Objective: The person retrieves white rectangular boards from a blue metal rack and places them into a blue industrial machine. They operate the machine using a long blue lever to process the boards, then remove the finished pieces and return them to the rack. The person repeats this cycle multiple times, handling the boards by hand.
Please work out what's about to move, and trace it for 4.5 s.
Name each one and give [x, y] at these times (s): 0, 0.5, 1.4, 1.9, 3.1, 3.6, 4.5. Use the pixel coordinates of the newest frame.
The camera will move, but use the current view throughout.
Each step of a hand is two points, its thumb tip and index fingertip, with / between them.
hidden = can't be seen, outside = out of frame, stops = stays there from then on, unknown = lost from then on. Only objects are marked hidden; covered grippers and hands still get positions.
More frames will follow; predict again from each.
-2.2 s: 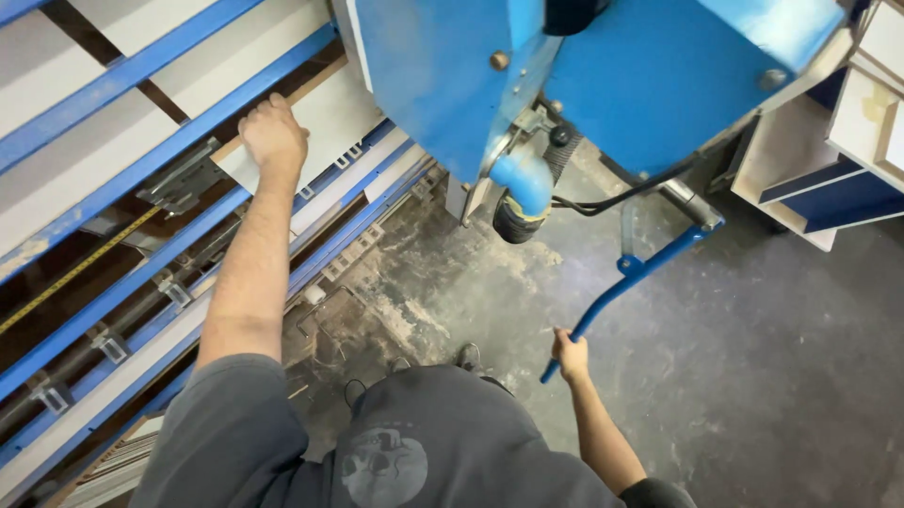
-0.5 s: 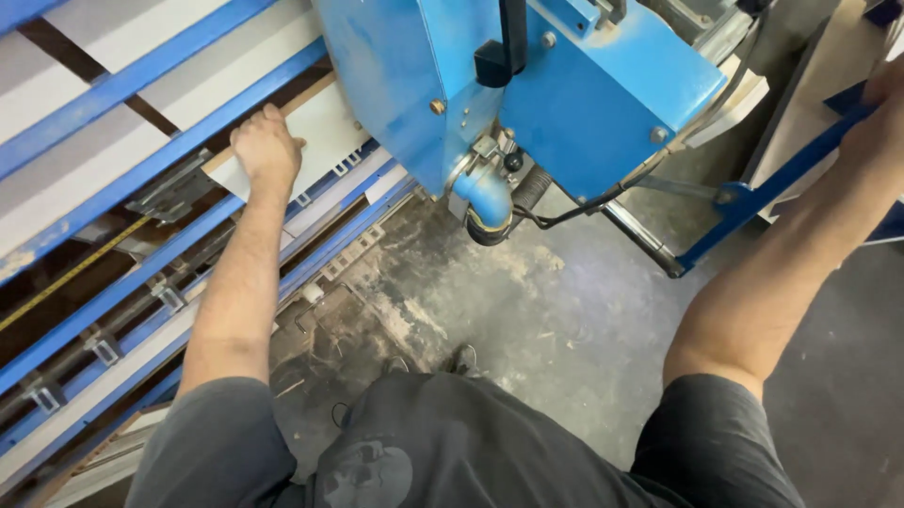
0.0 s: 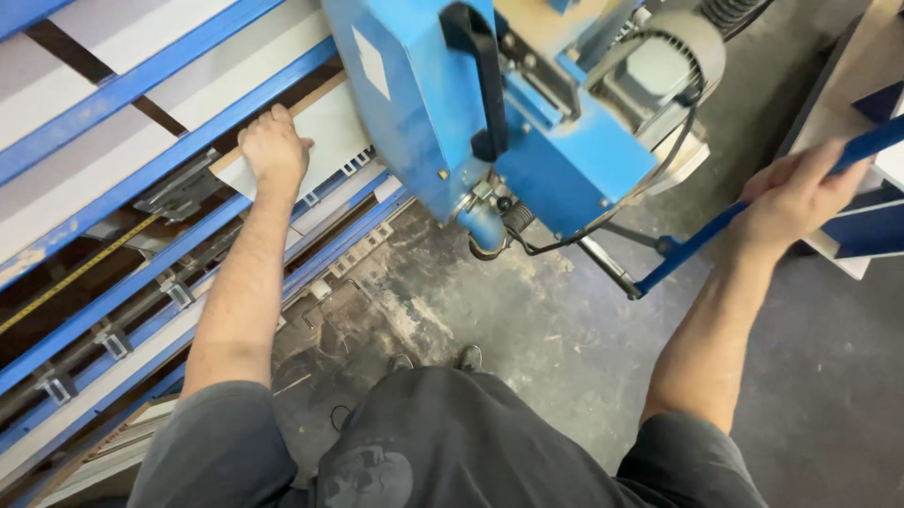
small white board: [308, 141] [305, 134] [316, 130] [296, 193] outside outside outside
long blue lever: [777, 195] [725, 221] [705, 384] [806, 327] [621, 271] stops
blue saw head with motor: [494, 120] [478, 160] [500, 216] [522, 213] hidden hidden hidden
left hand: [315, 145]/[278, 122] [311, 143]/[283, 119] [313, 136]/[282, 113] [279, 208]/[250, 204] outside outside outside
right hand: [837, 145]/[812, 170] [667, 216]/[646, 241] [676, 336]/[666, 357] [768, 283]/[748, 310] outside outside outside

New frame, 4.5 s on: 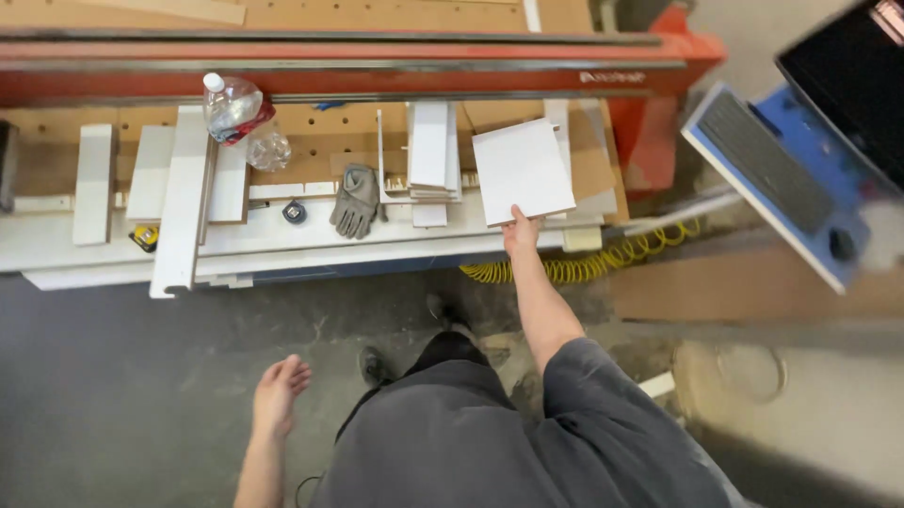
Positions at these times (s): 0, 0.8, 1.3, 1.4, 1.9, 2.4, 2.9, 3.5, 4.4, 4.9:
left hand: [295, 357]/[299, 360] [323, 474]/[335, 472] outside outside outside outside outside outside outside outside

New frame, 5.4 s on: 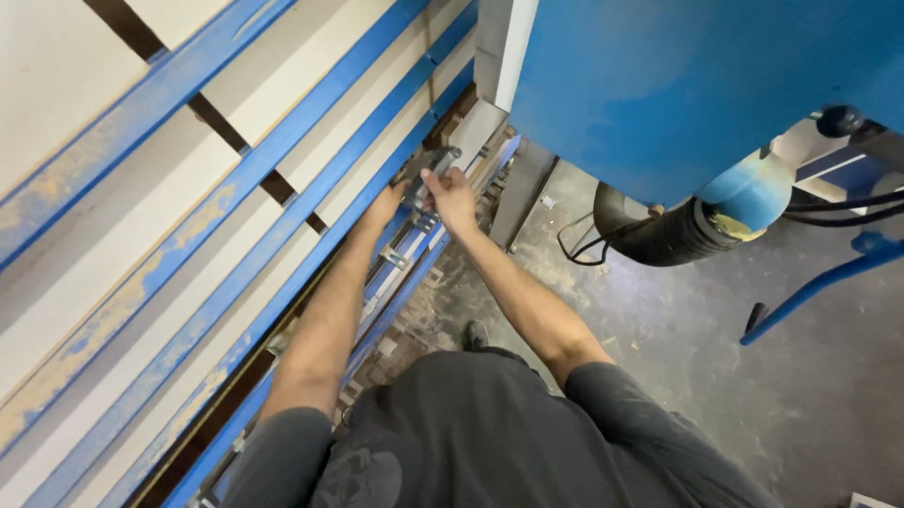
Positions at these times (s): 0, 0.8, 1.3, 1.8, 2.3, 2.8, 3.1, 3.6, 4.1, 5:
long white notched board: [477, 134] [477, 134] [477, 134] [477, 134] [477, 134] [477, 134] [477, 134] [477, 134] [477, 134] outside
gray metal sliding stop: [427, 176] [414, 181] [419, 189] [418, 191] [420, 168] [401, 168] hidden hidden hidden hidden
left hand: [409, 177]/[394, 163] [398, 185]/[391, 170] [398, 186]/[394, 173] [404, 179]/[400, 174] [404, 190]/[394, 173] [522, 382]/[508, 380] [609, 395]/[598, 399] [700, 349]/[696, 359] unknown
right hand: [422, 175]/[434, 185] [411, 159]/[418, 156] [407, 159]/[419, 159] [411, 160]/[417, 162] [498, 268]/[504, 247] [844, 356]/[830, 369] outside outside outside outside

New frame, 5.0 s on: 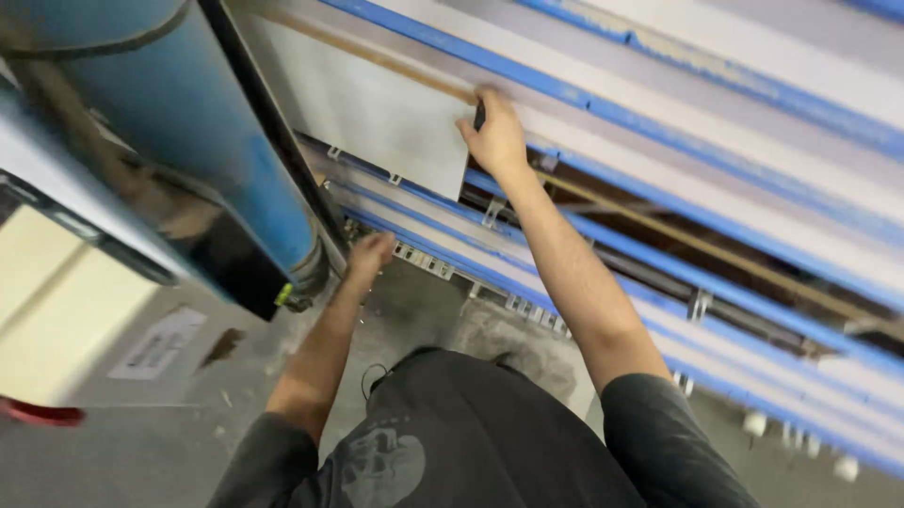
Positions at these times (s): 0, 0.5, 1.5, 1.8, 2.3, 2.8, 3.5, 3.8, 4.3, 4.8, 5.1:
long white notched board: [370, 113] [356, 109] [466, 180] [572, 287] [513, 425] outside outside outside outside outside outside
left hand: [392, 237]/[391, 241] [328, 150]/[346, 164] [446, 209]/[452, 211] [537, 289]/[546, 298] [478, 432]/[500, 410] outside outside outside outside outside outside
right hand: [461, 121]/[476, 90] [428, 122]/[441, 110] [645, 274]/[657, 262] [790, 421]/[798, 400] [606, 437]/[616, 422] outside outside outside outside outside outside

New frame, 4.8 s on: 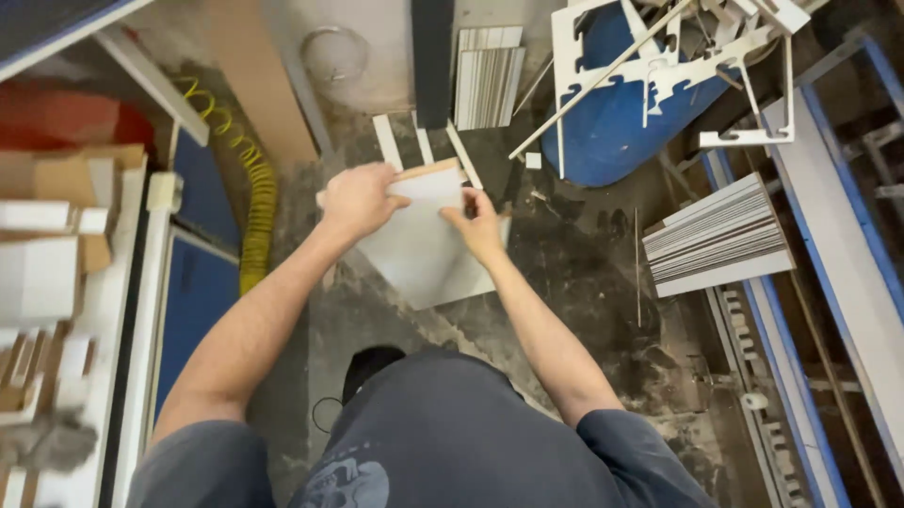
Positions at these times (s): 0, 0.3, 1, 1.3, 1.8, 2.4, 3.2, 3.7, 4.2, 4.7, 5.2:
long white notched board: [421, 237] [399, 154] [414, 51] [430, 51] [433, 25] [426, 7] hidden hidden hidden hidden hidden
left hand: [408, 198]/[388, 183] [392, 117]/[383, 108] [407, 12]/[398, 9] [416, 5]/[409, 4] outside [443, 6]/outside [699, 266]/[659, 307] [847, 382]/[826, 373] outside outside outside
right hand: [444, 209]/[461, 194] [465, 186]/[464, 191] [481, 81]/[478, 89] [479, 53]/[477, 64] [445, 37]/[443, 45] [469, 83]/[454, 84] [628, 242]/[670, 266] [727, 443]/[711, 442] outside outside outside

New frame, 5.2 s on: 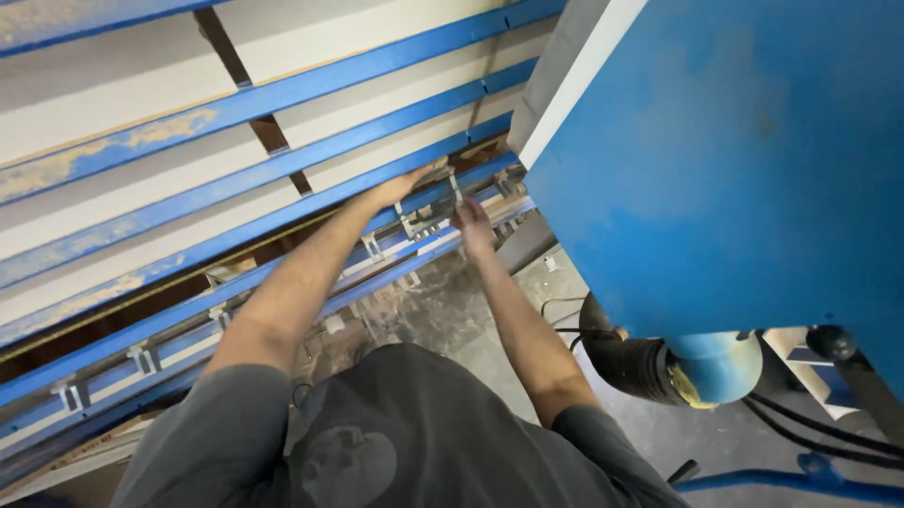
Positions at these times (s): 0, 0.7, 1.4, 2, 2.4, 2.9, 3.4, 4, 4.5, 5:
gray metal sliding stop: [429, 200] [431, 179] [437, 177] [435, 167] [435, 167] [435, 167] [435, 167] [435, 167] hidden hidden
white board with many grooves: [78, 468] [78, 468] [78, 468] [78, 468] [78, 468] [78, 468] [95, 472] outside outside [157, 325]
left hand: [432, 160]/[431, 161] [414, 196]/[396, 197] [416, 185]/[401, 186] [409, 207]/[403, 180] [259, 458]/[251, 460] [127, 438]/[122, 422] [119, 453]/[128, 457] outside outside outside
right hand: [458, 206]/[465, 197] [455, 156]/[459, 155] [458, 183]/[478, 162] [458, 195]/[461, 184] [397, 369]/[393, 368] [259, 474]/[265, 469] [252, 507]/[260, 500] [111, 479]/[122, 448] [128, 435]/[145, 411] [297, 325]/[287, 327]

